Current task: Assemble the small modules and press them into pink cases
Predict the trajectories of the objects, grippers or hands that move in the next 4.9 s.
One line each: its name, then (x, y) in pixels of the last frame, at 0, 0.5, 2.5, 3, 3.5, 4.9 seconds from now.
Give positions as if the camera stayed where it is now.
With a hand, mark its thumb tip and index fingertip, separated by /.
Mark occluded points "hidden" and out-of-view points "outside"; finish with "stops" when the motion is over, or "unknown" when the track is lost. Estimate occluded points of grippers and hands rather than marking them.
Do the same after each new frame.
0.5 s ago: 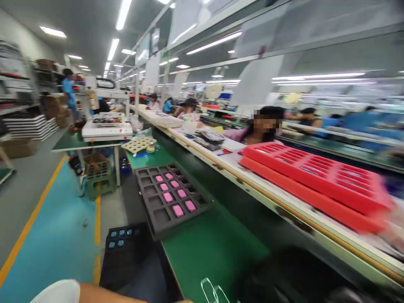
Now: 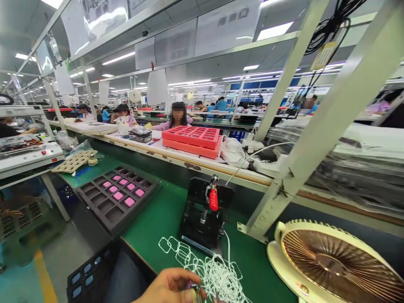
small pink-cased module: (198, 293) (191, 250) hidden hidden outside (169, 239)
left hand: (190, 299)/(195, 280) (187, 253)/(190, 239) unknown

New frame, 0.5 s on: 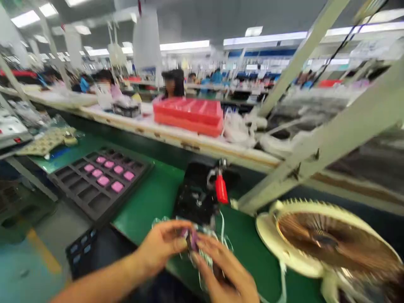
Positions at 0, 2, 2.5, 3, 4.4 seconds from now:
small pink-cased module: (191, 240) hidden hidden outside (165, 224)

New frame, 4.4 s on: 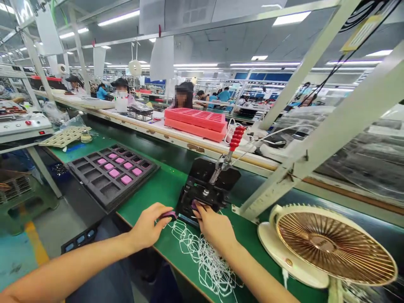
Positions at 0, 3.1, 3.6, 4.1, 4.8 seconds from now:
black tweezers: hidden hidden hidden (219, 278) (196, 287)
small pink-cased module: (197, 206) hidden hidden (98, 156) (98, 156)
pink-cased module with yellow battery: hidden hidden (146, 159) (162, 222) (172, 247)
left hand: (170, 217)/(174, 210) (151, 168)/(149, 163) (152, 161)/(152, 158) (166, 218)/(168, 210) (177, 245)/(179, 232)

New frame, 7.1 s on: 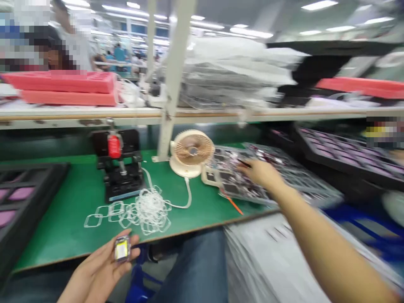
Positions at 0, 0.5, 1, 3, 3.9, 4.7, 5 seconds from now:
black tweezers: (245, 164) (212, 189) (147, 237) hidden outside (159, 264) (160, 261)
pink-cased module with yellow battery: (122, 248) (106, 233) (103, 223) (124, 261) hidden (131, 253) (132, 255)
pink case back cover: hidden hidden hidden hidden (327, 281) (141, 249) (142, 252)
left hand: (121, 242)/(129, 232) (96, 228)/(104, 218) (92, 220)/(98, 216) (121, 260)/(118, 240) unknown

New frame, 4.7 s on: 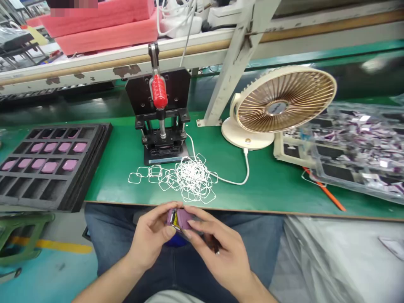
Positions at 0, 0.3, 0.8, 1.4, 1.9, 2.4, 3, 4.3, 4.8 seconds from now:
black tweezers: (207, 241) (209, 239) (211, 250) (207, 254) (194, 247) (200, 234) (206, 219) hidden hidden
small pink-cased module: hidden hidden hidden hidden hidden hidden hidden (159, 148) (172, 152)
pink-cased module with yellow battery: (174, 219) (176, 222) (173, 223) (174, 222) (170, 216) (177, 216) (181, 228) hidden hidden
pink case back cover: (185, 219) (186, 222) (179, 223) (177, 221) (172, 216) (178, 214) (181, 228) hidden hidden
left hand: (175, 228)/(173, 203) (177, 233)/(178, 208) (176, 237)/(175, 209) (176, 236)/(175, 208) (171, 216)/(169, 199) (180, 223)/(177, 202) (168, 223)/(184, 221) unknown
right hand: (190, 229)/(188, 226) (190, 233)/(190, 229) (184, 234)/(180, 226) (184, 233)/(178, 224) (180, 225)/(178, 213) (182, 219)/(189, 234) (184, 216)/(193, 240) (162, 157)/(160, 150) unknown

